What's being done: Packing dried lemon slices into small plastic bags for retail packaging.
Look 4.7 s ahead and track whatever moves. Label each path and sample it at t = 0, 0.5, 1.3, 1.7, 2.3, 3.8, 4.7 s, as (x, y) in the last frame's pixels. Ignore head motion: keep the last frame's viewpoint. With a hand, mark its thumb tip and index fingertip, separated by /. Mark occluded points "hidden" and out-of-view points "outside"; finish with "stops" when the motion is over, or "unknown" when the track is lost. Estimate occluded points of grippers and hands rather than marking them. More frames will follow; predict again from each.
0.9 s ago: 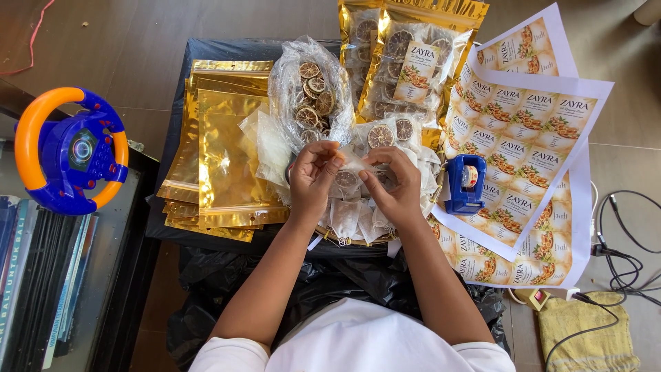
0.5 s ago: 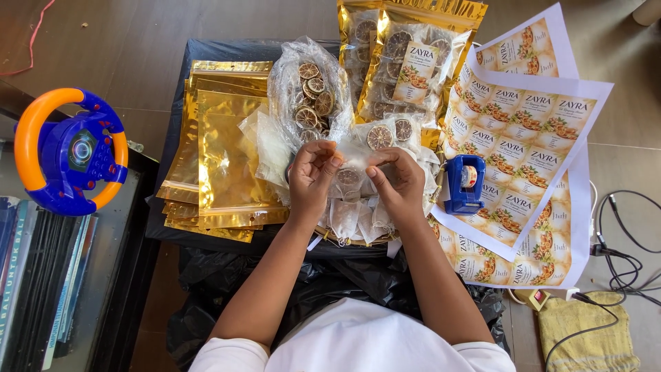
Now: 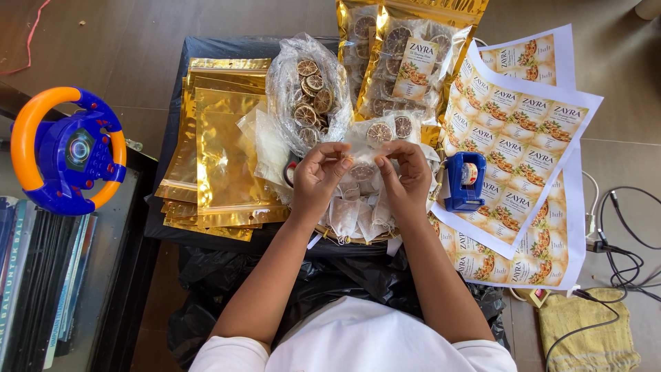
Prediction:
small translucent white sachet: (362, 153) (363, 154) (358, 161) (362, 156) (367, 147) (355, 166) (354, 165)
left hand: (353, 161)/(348, 148) (345, 162)/(341, 159) (344, 160)/(340, 159) (340, 159)/(337, 157) (344, 160)/(345, 150) (367, 174)/(357, 156) (363, 171)/(354, 155)
right hand: (378, 157)/(386, 147) (379, 159)/(399, 135) (362, 171)/(372, 159) (365, 163)/(366, 159) (379, 159)/(394, 146) (368, 165)/(371, 155) (371, 164)/(368, 162)

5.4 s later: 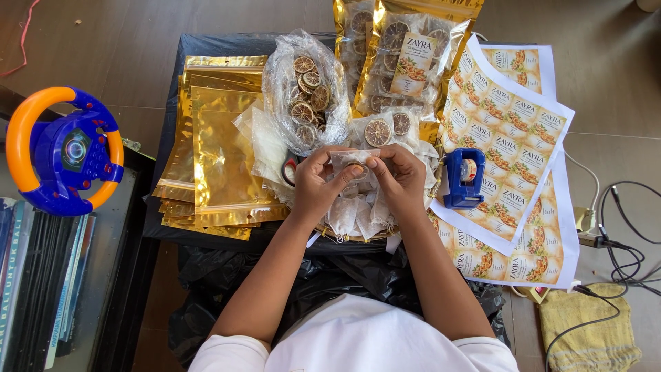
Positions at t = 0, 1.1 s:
left hand: (363, 168)/(354, 156) (337, 153)/(344, 145)
right hand: (369, 158)/(368, 161) (356, 175)/(353, 153)

